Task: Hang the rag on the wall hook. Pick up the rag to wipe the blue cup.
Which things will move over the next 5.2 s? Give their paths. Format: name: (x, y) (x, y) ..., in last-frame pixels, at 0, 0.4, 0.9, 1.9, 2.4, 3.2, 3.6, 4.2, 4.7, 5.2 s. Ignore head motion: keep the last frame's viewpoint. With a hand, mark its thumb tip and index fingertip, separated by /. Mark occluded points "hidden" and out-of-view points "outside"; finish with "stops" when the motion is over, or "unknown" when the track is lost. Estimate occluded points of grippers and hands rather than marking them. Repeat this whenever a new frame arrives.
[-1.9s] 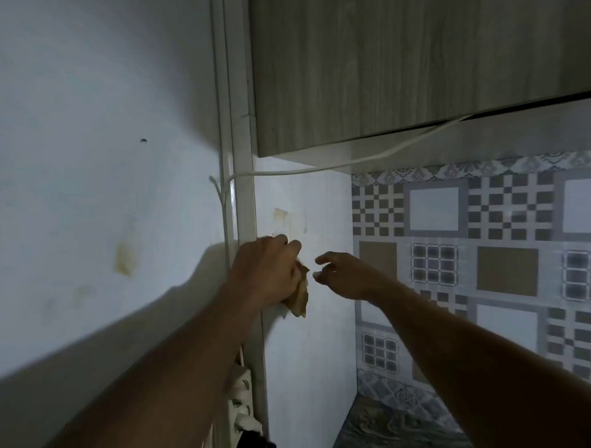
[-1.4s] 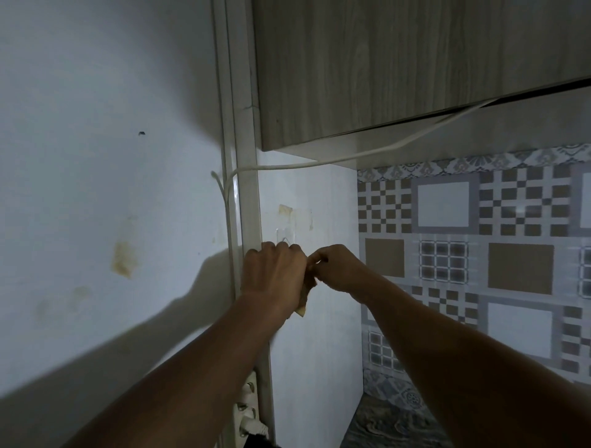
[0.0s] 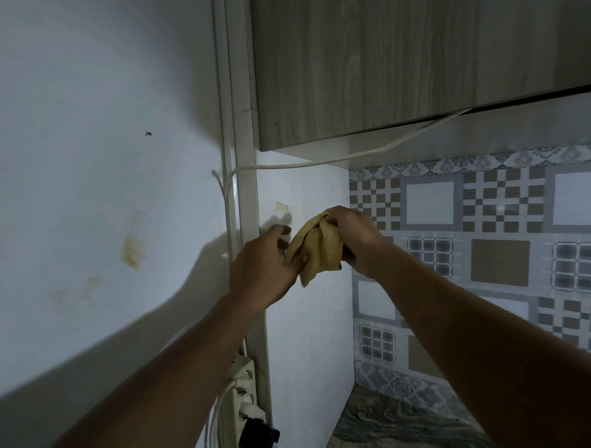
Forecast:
yellow rag: (319, 248) (376, 283) (530, 398) outside outside outside outside outside outside outside
left hand: (312, 249)/(294, 234) (347, 257)/(350, 265) (496, 371)/(482, 380) outside outside outside outside outside outside outside
right hand: (332, 220)/(320, 224) (391, 253)/(389, 262) (562, 387)/(566, 379) outside outside outside outside outside outside outside

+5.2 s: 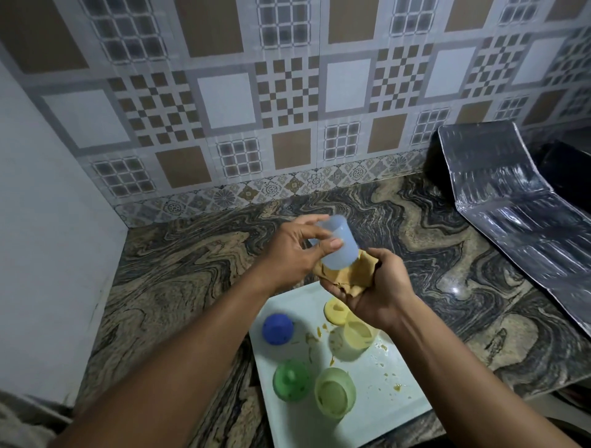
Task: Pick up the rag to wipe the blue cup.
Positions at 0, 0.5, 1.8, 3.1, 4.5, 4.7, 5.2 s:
yellow rag: (349, 275) (351, 264) (352, 243) (330, 277) (302, 316) (317, 291) (309, 285)
translucent blue cup: (336, 242) (335, 258) (340, 269) (255, 283) (250, 278) stops
blue lid: (278, 329) (278, 329) (278, 329) (278, 329) (276, 287) (288, 278) (294, 268)
left hand: (336, 244)/(337, 241) (332, 275)/(339, 229) (337, 285)/(338, 242) (257, 293)/(263, 260) (269, 287)/(266, 282) (283, 277)/(278, 276) (292, 274)/(288, 277)
right hand: (363, 253)/(335, 250) (349, 237)/(337, 237) (354, 246)/(337, 245) (332, 272)/(321, 270) (320, 321)/(290, 313) (323, 268)/(300, 272) (306, 271)/(300, 264)

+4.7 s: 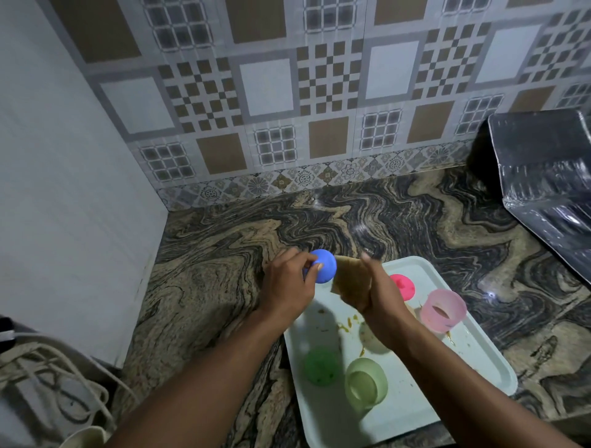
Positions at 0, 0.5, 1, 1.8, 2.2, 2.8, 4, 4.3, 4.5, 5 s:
yellow rag: (352, 281) (343, 275) (358, 274) (357, 266) (363, 270) (368, 262) (361, 256) (357, 255) (358, 262) (355, 263)
blue lid: (322, 266) (328, 257) (335, 270) (339, 266) (345, 268) (349, 261) (340, 247) (341, 255) (338, 260) (340, 260)
left hand: (317, 265)/(312, 264) (327, 262)/(322, 265) (342, 233)/(319, 264) (319, 222)/(324, 256) (332, 227)/(331, 256) (327, 232)/(338, 257) (310, 227)/(327, 248) (329, 220)/(333, 243) (325, 232)/(331, 256) (321, 239)/(326, 240)
right hand: (359, 258)/(334, 261) (341, 260)/(335, 253) (345, 254)/(340, 255) (351, 251)/(349, 253) (356, 249)/(355, 254) (366, 254)/(366, 258) (353, 250)/(355, 250) (356, 242)/(353, 245) (355, 254)/(355, 256) (356, 248)/(353, 251)

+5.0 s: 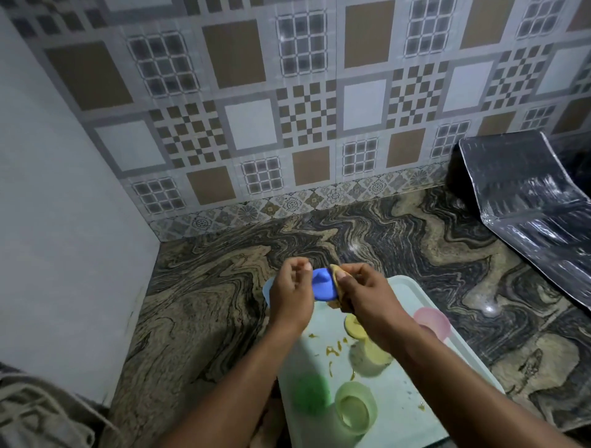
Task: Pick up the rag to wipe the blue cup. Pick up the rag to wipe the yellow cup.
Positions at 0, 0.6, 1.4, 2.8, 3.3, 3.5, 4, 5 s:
yellow rag: (338, 285) (351, 290) (315, 300) (364, 276) (428, 306) (442, 324) (388, 283) (376, 290)
blue lid: (323, 284) (339, 290) (274, 283) stops
translucent yellow cup: (374, 353) (374, 353) (374, 353) (374, 353) (393, 340) (390, 341) (390, 320) (359, 280)
left hand: (305, 264)/(310, 264) (337, 282)/(332, 278) (274, 280)/(270, 281) (294, 277)/(285, 255) (400, 355)/(389, 342) (395, 340)/(387, 342) (391, 295)/(397, 292) (360, 256)/(368, 258)
right hand: (337, 271)/(335, 274) (348, 274)/(341, 282) (317, 292)/(312, 298) (378, 276)/(351, 264) (441, 302)/(413, 290) (452, 311)/(424, 304) (405, 271)/(372, 285) (372, 266)/(346, 269)

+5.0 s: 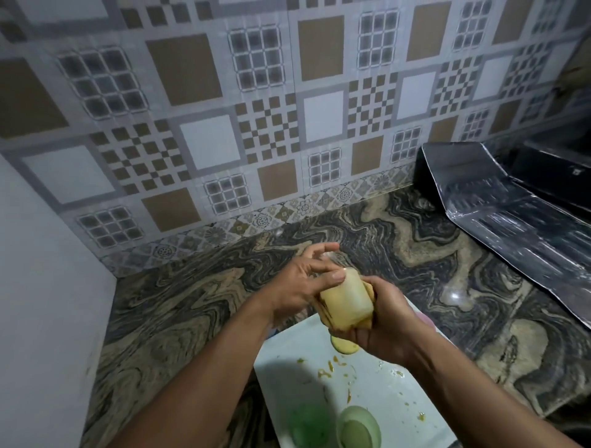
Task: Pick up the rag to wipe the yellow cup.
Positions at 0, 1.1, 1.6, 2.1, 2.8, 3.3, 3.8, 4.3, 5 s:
yellow rag: (364, 305) (345, 250) (333, 248) (333, 247) (353, 288) (364, 297) (384, 303) (362, 300) (356, 284)
translucent yellow cup: (346, 298) (316, 265) (306, 263) (304, 263) (288, 274) (292, 286) (285, 277) stops
yellow lid: (345, 343) (345, 343) (345, 343) (345, 343) (345, 343) (345, 343) (351, 341) (348, 303) (343, 280)
left hand: (345, 272)/(351, 273) (340, 291)/(334, 249) (324, 286)/(319, 251) (329, 290)/(317, 249) (301, 295)/(301, 255) (297, 306)/(305, 274) (348, 334)/(354, 323) (342, 296)/(343, 294) (339, 281)/(335, 277)
right hand: (356, 280)/(330, 287) (349, 244)/(333, 246) (339, 245)/(326, 245) (339, 243)/(327, 247) (347, 268)/(345, 278) (360, 282)/(351, 292) (387, 301)/(367, 304) (367, 316)/(355, 288) (361, 270)/(342, 273)

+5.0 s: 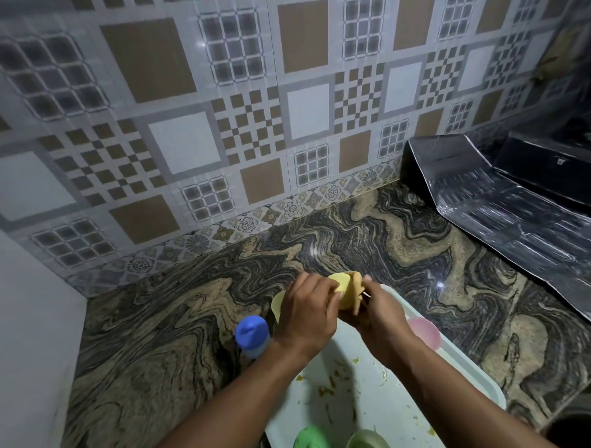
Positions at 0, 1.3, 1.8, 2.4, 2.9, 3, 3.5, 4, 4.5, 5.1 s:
yellow rag: (356, 294) (346, 287) (348, 290) (350, 288) (338, 272) (337, 275) (341, 277) (345, 281) (348, 301) (343, 307)
yellow lid: (341, 289) (332, 281) (336, 285) (337, 290) (329, 275) (325, 273) (327, 277) (310, 281) (290, 301) (288, 303)
left hand: (338, 293)/(334, 288) (298, 252)/(315, 276) (309, 258)/(328, 284) (330, 250)/(336, 277) (309, 243)/(323, 260) (297, 255)/(314, 273) (301, 256)/(316, 273) (305, 275)/(306, 268) (292, 295)/(292, 289) (292, 298)/(290, 293)
right hand: (360, 278)/(340, 282) (349, 276)/(342, 273) (348, 280)/(342, 277) (348, 273)/(339, 273) (343, 263)/(334, 264) (341, 269)/(336, 268) (347, 267)/(345, 266) (355, 270)/(348, 276) (356, 286)/(361, 302) (352, 290)/(347, 300)

